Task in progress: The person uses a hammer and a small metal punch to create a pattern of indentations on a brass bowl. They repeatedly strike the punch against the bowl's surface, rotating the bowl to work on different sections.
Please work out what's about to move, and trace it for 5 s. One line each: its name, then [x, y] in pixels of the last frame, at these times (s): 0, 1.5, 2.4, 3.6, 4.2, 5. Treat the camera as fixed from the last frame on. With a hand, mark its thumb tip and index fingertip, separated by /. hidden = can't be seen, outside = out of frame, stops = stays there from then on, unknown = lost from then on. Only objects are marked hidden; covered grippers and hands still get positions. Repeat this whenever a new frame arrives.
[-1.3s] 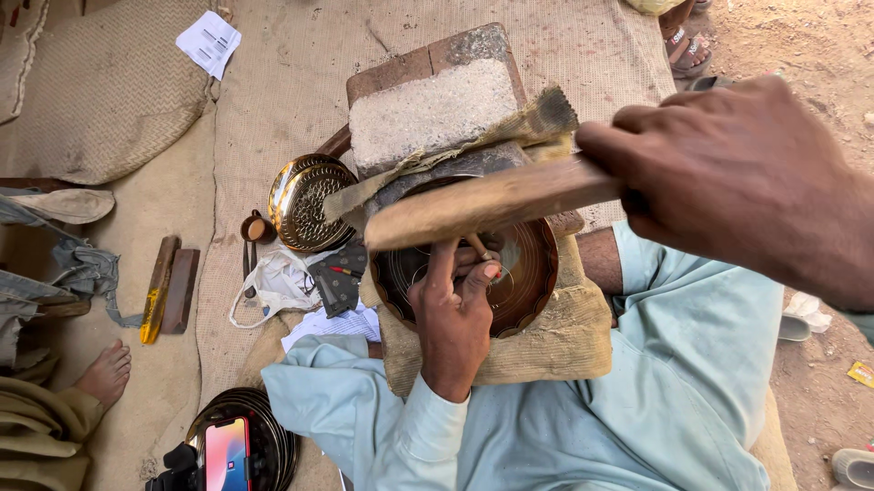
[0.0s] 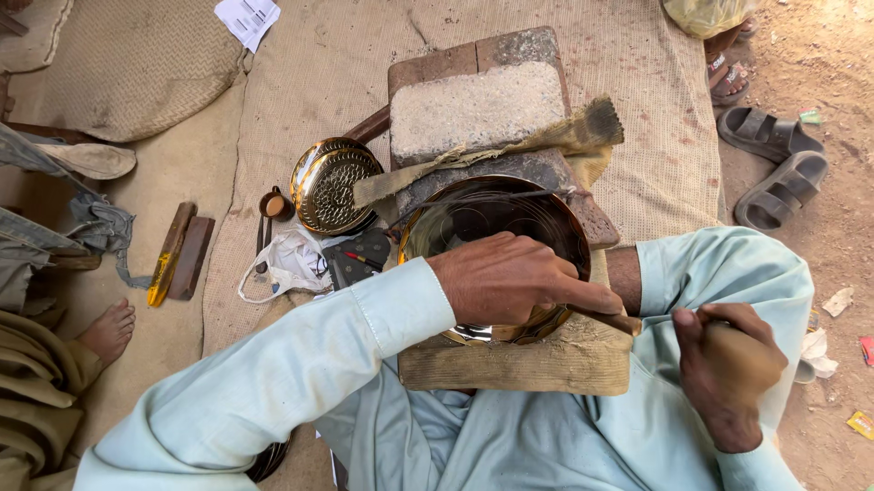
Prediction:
wooden mallet stick: [735, 355] [639, 218] [492, 230] [691, 206] [802, 353] [716, 329]
small metal punch: [601, 316] [526, 259] [469, 285] [550, 260] [582, 306] [564, 259]
left hand: [527, 291]/[629, 307] [510, 287]/[528, 228] [492, 283]/[462, 275] [518, 286]/[551, 232] [533, 312]/[606, 287] [537, 285]/[585, 233]
right hand: [675, 309]/[691, 328] [674, 268]/[690, 215] [594, 221]/[544, 159] [686, 276]/[719, 236] [706, 369]/[755, 345] [686, 372]/[740, 340]

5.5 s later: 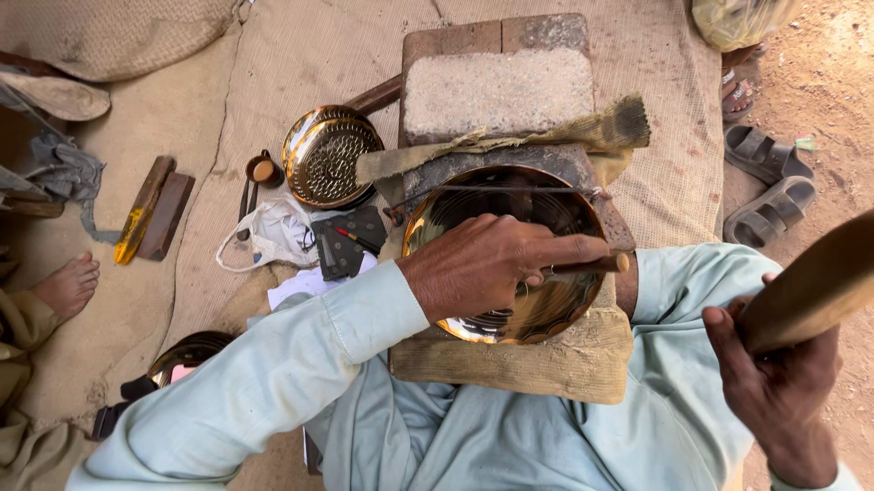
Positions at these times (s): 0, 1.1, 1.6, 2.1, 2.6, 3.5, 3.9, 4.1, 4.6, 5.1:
wooden mallet stick: [813, 289] [535, 149] [640, 220] [760, 320] [662, 284] [540, 193] [620, 193] [627, 196] [681, 279] [669, 231]
small metal punch: [587, 266] [492, 238] [539, 248] [588, 282] [568, 276] [474, 248] [523, 242] [525, 242] [563, 277] [458, 231]
left hand: [538, 282]/[619, 239] [502, 268]/[487, 216] [524, 263]/[567, 215] [522, 286]/[620, 264] [521, 276]/[596, 260] [497, 263]/[461, 225] [520, 266]/[523, 207] [517, 267]/[525, 210] [517, 287]/[576, 253] [490, 258]/[466, 219]
right hand: [714, 313]/[769, 280] [659, 225]/[642, 147] [675, 275]/[714, 251] [675, 304]/[696, 308] [675, 305]/[693, 283] [699, 193]/[686, 166] [708, 221]/[718, 191] [732, 252]/[721, 229] [694, 303]/[708, 288] [666, 293]/[713, 265]

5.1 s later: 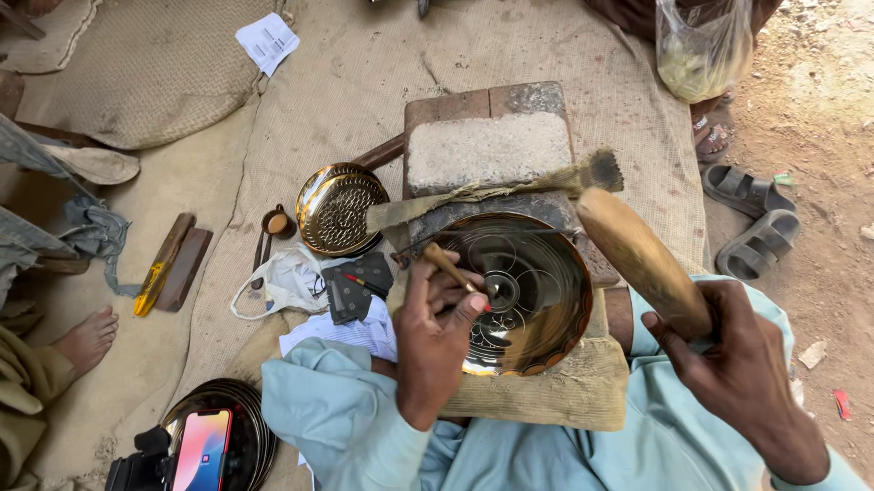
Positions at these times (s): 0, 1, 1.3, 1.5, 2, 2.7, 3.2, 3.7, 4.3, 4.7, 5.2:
wooden mallet stick: [649, 266] [589, 239] [616, 297] [635, 335] [694, 240] [405, 170] [461, 259] [553, 244] [680, 336] [658, 378] [647, 275]
small metal punch: [453, 270] [501, 279] [530, 304] [543, 316] [516, 282] [444, 286] [452, 299] [484, 285] [554, 314] [560, 355] [446, 280]
left hand: [483, 293]/[460, 259] [499, 300]/[501, 255] [503, 317]/[546, 273] [514, 327]/[570, 293] [484, 303]/[517, 253] [473, 305]/[435, 272] [477, 305]/[435, 273] [492, 306]/[474, 264] [504, 319]/[568, 298] [506, 339]/[583, 355] [476, 295]/[450, 262]
right hand: [652, 324]/[692, 296] [656, 282]/[653, 231] [662, 340]/[674, 306] [651, 356]/[671, 330] [659, 286]/[687, 260] [536, 223]/[512, 163] [564, 239]/[523, 192] [650, 263]/[640, 233] [641, 345]/[673, 334] [643, 343]/[673, 331] [654, 312]/[681, 279]

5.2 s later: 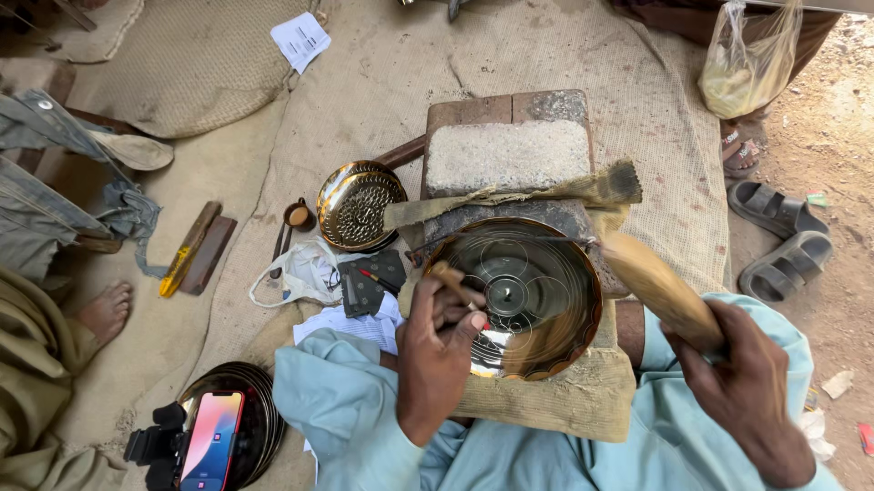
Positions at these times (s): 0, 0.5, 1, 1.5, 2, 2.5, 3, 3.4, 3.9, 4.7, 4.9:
wooden mallet stick: [665, 296] [451, 241] [557, 260] [657, 319] [659, 428] [646, 399] [700, 368] [583, 292] [451, 243] [694, 321] [712, 368]
small metal punch: [457, 289] [447, 308] [488, 305] [558, 315] [551, 373] [568, 345] [561, 329] [457, 306] [459, 304] [548, 321] [554, 321]
left hand: [486, 306]/[462, 271] [483, 317]/[448, 304] [498, 322]/[476, 273] [527, 338]/[567, 293] [516, 371]/[582, 364] [516, 347]/[594, 329] [516, 343]/[578, 309] [491, 328]/[454, 295] [489, 327]/[449, 290] [523, 347]/[552, 300] [530, 345]/[571, 300]
right hand: [671, 334]/[701, 302] [582, 247]/[564, 222] [660, 260]/[628, 222] [683, 388]/[707, 354] [627, 440]/[667, 419] [641, 445]/[683, 427] [669, 421]/[700, 378] [682, 332]/[652, 268] [603, 257]/[561, 219] [658, 374]/[675, 334] [668, 412]/[710, 387]

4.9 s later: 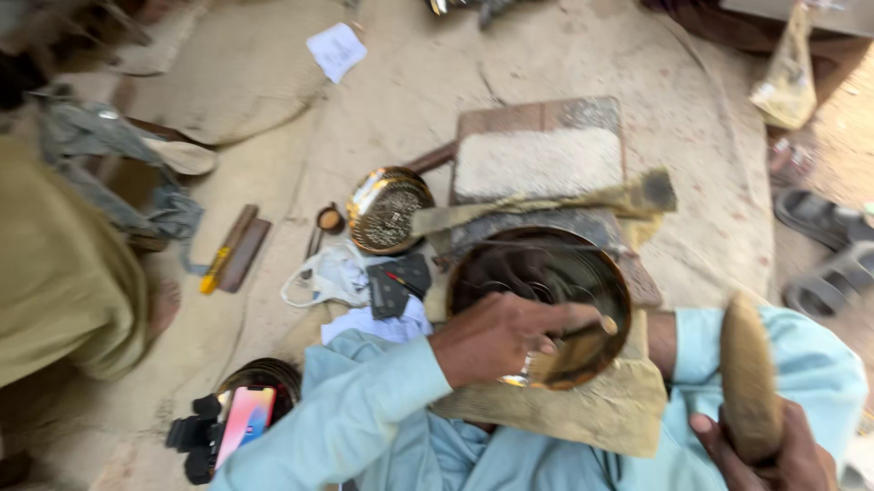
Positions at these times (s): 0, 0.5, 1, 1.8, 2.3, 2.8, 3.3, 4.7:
wooden mallet stick: [751, 379] [688, 376] [739, 464] [766, 360] [620, 281] [468, 233] [575, 264] [840, 424]
small metal punch: [580, 330] [574, 329] [593, 367] [575, 329] [472, 317] [479, 319] [514, 316] [612, 357]
left hand: [556, 354]/[598, 309] [553, 349]/[596, 298] [543, 364]/[616, 356] [551, 353]/[593, 305] [513, 330]/[474, 309] [518, 328]/[473, 306] [535, 336]/[504, 286] [540, 357]/[640, 341]
right hand: [702, 424]/[749, 399] [708, 441]/[749, 393] [676, 474]/[725, 447] [737, 412]/[760, 358] [721, 312]/[697, 252] [619, 248]/[584, 200] [694, 260]/[672, 226] [736, 414]/[788, 395]

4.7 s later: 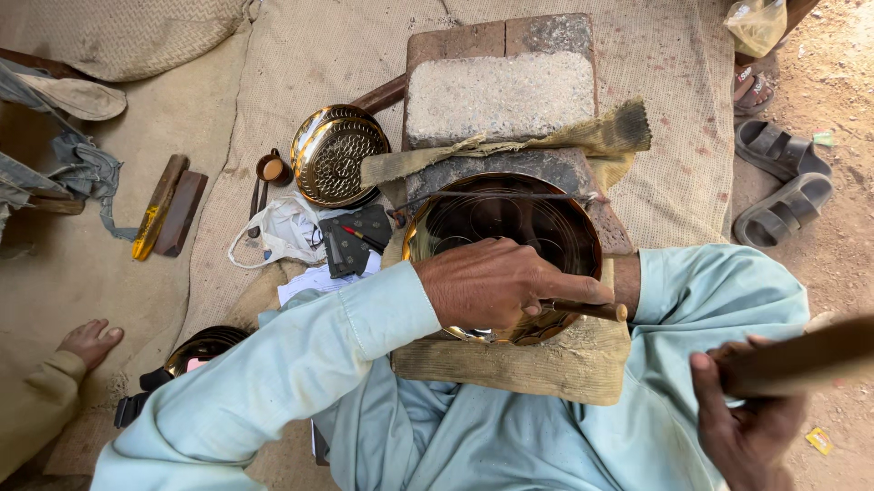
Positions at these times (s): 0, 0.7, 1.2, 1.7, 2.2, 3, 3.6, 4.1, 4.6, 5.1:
wooden mallet stick: [799, 363] [602, 214] [518, 218] [515, 214] [697, 194] [709, 331] [672, 254] [540, 214] [466, 215] [562, 144]
small metal punch: [587, 308] [515, 257] [459, 276] [485, 273] [540, 256] [597, 302] [532, 272] [463, 276] [470, 275] [506, 251]
left hand: [513, 310]/[618, 292] [517, 280]/[510, 230] [499, 283]/[450, 257] [507, 286]/[465, 242] [524, 287]/[539, 221] [533, 299]/[625, 285] [513, 281]/[562, 227] [500, 285]/[457, 259] [504, 285]/[466, 265] [516, 283]/[503, 231]
right hand: [701, 356]/[753, 337] [709, 246]/[680, 185] [643, 196]/[598, 140] [656, 193]/[622, 141] [718, 276]/[728, 225] [705, 365]/[746, 349] [733, 282]/[743, 230] [678, 198]/[631, 152] [620, 182]/[592, 131] [708, 198]/[683, 146]

